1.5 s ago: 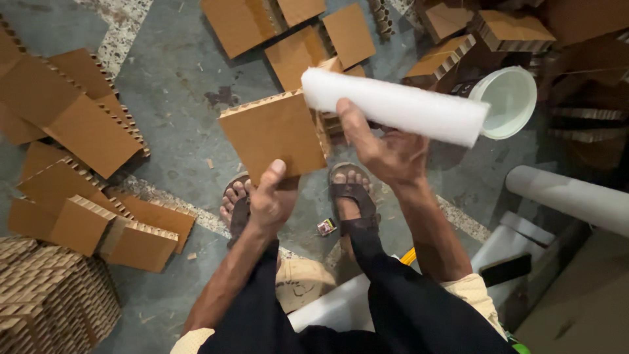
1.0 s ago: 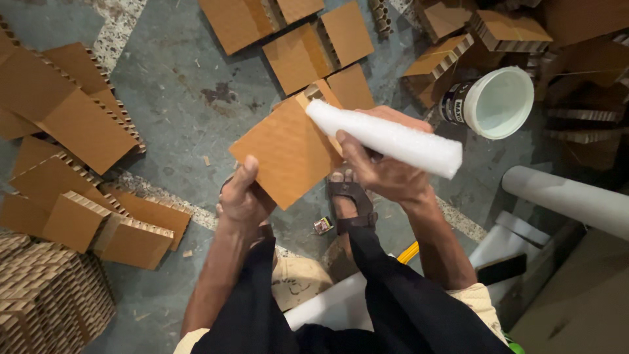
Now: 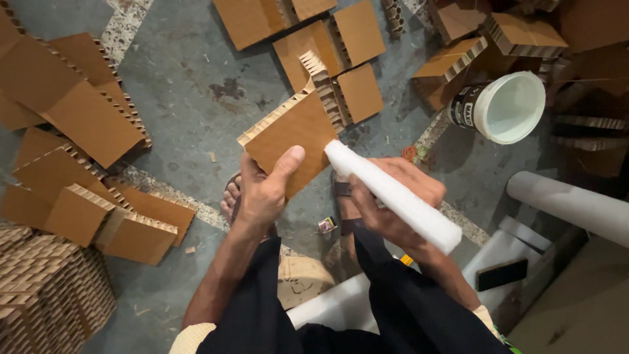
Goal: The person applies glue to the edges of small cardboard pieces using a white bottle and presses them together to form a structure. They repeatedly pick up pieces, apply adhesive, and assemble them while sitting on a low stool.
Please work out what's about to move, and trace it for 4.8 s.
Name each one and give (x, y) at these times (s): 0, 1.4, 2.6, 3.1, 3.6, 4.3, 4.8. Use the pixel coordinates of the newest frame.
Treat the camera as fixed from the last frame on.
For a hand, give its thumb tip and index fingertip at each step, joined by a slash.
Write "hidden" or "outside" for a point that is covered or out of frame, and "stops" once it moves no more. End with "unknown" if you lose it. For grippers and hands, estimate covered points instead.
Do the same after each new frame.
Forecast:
white foam strip: (393, 195) (402, 146) (544, 123) (528, 98) (554, 115) (468, 149) (418, 148)
hinged honeycomb cardboard piece: (293, 128) (297, 137) (157, 34) stops
hinged honeycomb cardboard piece: (67, 100) (67, 100) (67, 100) (66, 92) (80, 87) (292, 120) (318, 129)
left hand: (297, 152)/(299, 134) (304, 161)/(305, 144) (128, 136)/(47, 148) (138, 139)/(65, 147) (85, 147)/(53, 153) (277, 179)/(267, 159) (297, 206)/(304, 197)
right hand: (354, 174)/(360, 163) (354, 136)/(368, 125) (508, 123)/(530, 115) (491, 104)/(517, 95) (529, 121)/(533, 120) (462, 164)/(449, 160) (372, 161)/(384, 138)

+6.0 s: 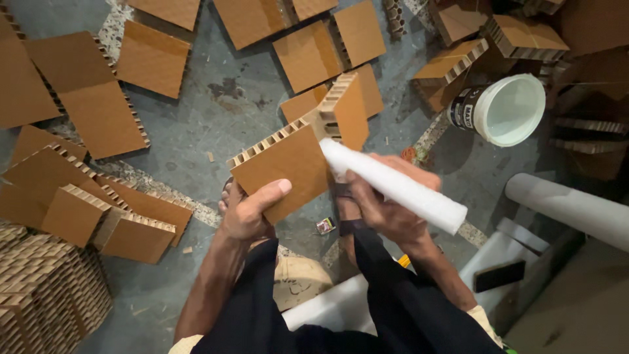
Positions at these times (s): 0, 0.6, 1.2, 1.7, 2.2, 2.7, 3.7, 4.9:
white foam strip: (393, 185) (390, 187) (405, 155) (438, 220) (383, 175) (383, 193) (386, 157) (557, 137)
hinged honeycomb cardboard piece: (303, 149) (295, 145) (305, 147) (289, 129) (305, 136) (299, 136) (297, 137) (225, 121)
left hand: (281, 187)/(291, 164) (273, 187)/(282, 161) (279, 190)/(289, 159) (267, 166)/(274, 139) (301, 171)/(304, 154) (294, 170)/(301, 153) (288, 170)/(293, 150) (139, 137)/(57, 131)
right hand: (349, 172)/(356, 160) (354, 173)/(361, 160) (356, 147)/(368, 130) (380, 196)/(390, 180) (343, 150)/(349, 139) (349, 175)/(357, 171) (342, 151)/(353, 136) (520, 138)/(558, 130)

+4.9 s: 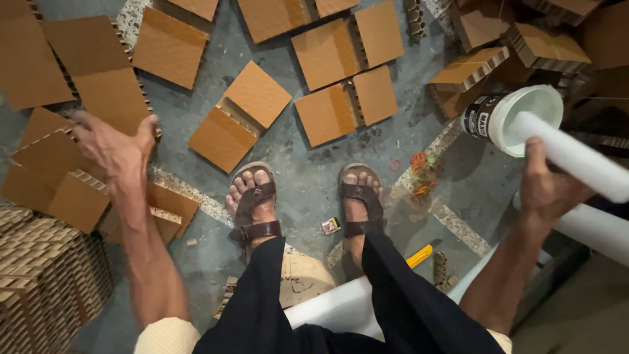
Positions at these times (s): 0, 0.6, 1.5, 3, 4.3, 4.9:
white foam strip: (572, 154) (566, 128) (562, 153) (409, 190) (407, 209) (403, 191)
hinged honeycomb cardboard piece: (98, 77) (48, 74) (220, 97) (310, 135) (321, 126) (307, 119)
left hand: (152, 125)/(71, 113) (88, 145)/(34, 105) (188, 140)/(189, 121) (297, 174)/(302, 160) (323, 163)/(327, 152) (303, 154)/(304, 140)
right hand: (534, 152)/(574, 147) (534, 135)/(553, 127) (555, 159)/(562, 160) (376, 185)/(385, 170) (370, 191)/(377, 183) (370, 179)/(373, 170)

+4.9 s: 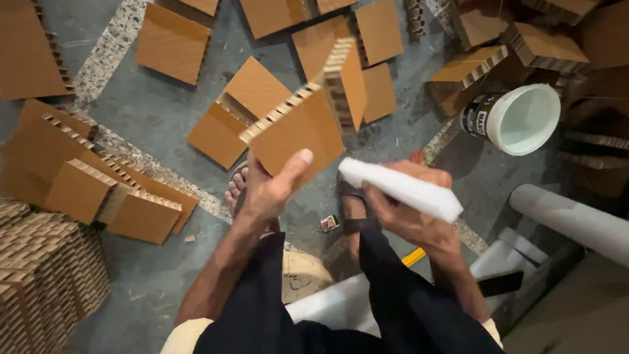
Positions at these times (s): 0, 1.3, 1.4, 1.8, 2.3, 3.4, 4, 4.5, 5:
white foam strip: (401, 189) (577, 128) (574, 123) (560, 117) (550, 113) (454, 182) (430, 158) (441, 214) (407, 178)
hinged honeycomb cardboard piece: (307, 118) (105, 16) stops
hinged honeycomb cardboard piece: (27, 51) hidden hidden hidden (35, 35) (343, 128) (335, 163) (334, 141) (334, 144)
right hand: (368, 177)/(372, 168) (550, 138)/(594, 130) (545, 133)/(584, 116) (526, 127)/(550, 116) (518, 120)/(542, 110) (411, 182)/(432, 168) (385, 148)/(395, 139) (400, 202)/(407, 192) (379, 157)/(388, 143)

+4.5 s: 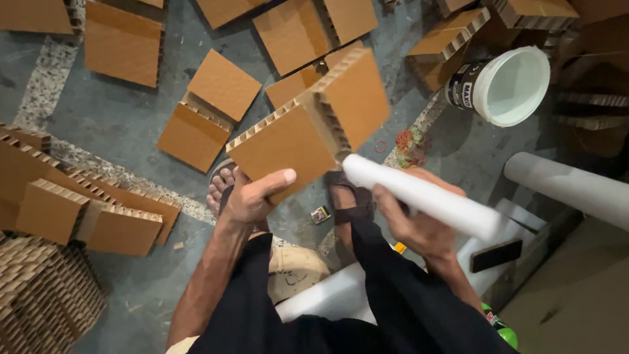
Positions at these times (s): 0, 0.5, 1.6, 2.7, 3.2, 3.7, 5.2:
white foam strip: (425, 197) (380, 164) (391, 189) (538, 87) (543, 104) (540, 125) (388, 180)
hinged honeycomb cardboard piece: (310, 126) (309, 132) (294, 124) (351, 113) stops
hinged honeycomb cardboard piece: (88, 217) (88, 217) (88, 217) (88, 217) (58, 209) (158, 159) (295, 138)
left hand: (287, 176)/(295, 155) (309, 170)/(313, 153) (301, 164)/(306, 150) (125, 206)/(41, 211) (140, 216)/(38, 242) (185, 185)/(155, 166) (293, 184)/(289, 158)
right hand: (380, 187)/(387, 176) (348, 143)/(356, 127) (358, 187)/(364, 175) (503, 101)/(525, 87) (543, 116)/(546, 118) (540, 133)/(536, 144) (356, 170)/(356, 160)

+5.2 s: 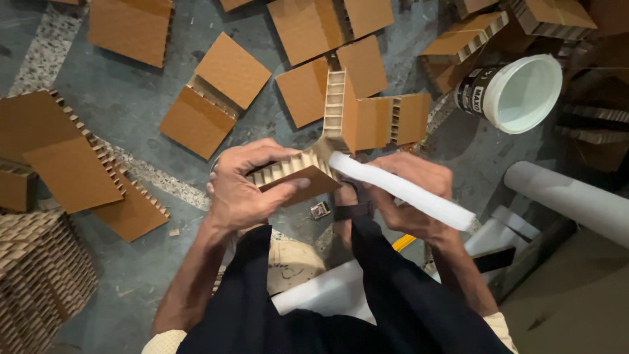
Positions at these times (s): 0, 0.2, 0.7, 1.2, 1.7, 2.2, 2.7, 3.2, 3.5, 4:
white foam strip: (401, 189) (405, 184) (393, 205) (379, 187) (417, 201) (406, 192) (436, 187) (563, 207) (509, 176) (490, 152)
hinged honeycomb cardboard piece: (314, 143) (321, 134) (304, 117) (321, 135) (308, 125) (306, 122) (285, 111) (270, 121) (318, 104) (340, 109)
left hand: (301, 186)/(299, 158) (290, 173)/(287, 145) (294, 159)/(285, 119) (314, 168)/(315, 139) (302, 163)/(299, 130) (295, 168)/(288, 136) (270, 156)/(259, 120) (240, 167)/(226, 126) (273, 160)/(258, 118) (262, 158)/(253, 141)
right hand: (368, 176)/(370, 166) (371, 172)/(375, 160) (365, 181)/(370, 166) (349, 161)/(348, 135) (371, 180)/(374, 166) (371, 176)/(373, 164) (402, 172)/(410, 162) (545, 209)/(579, 181) (511, 181)/(524, 166) (486, 162)/(487, 164)

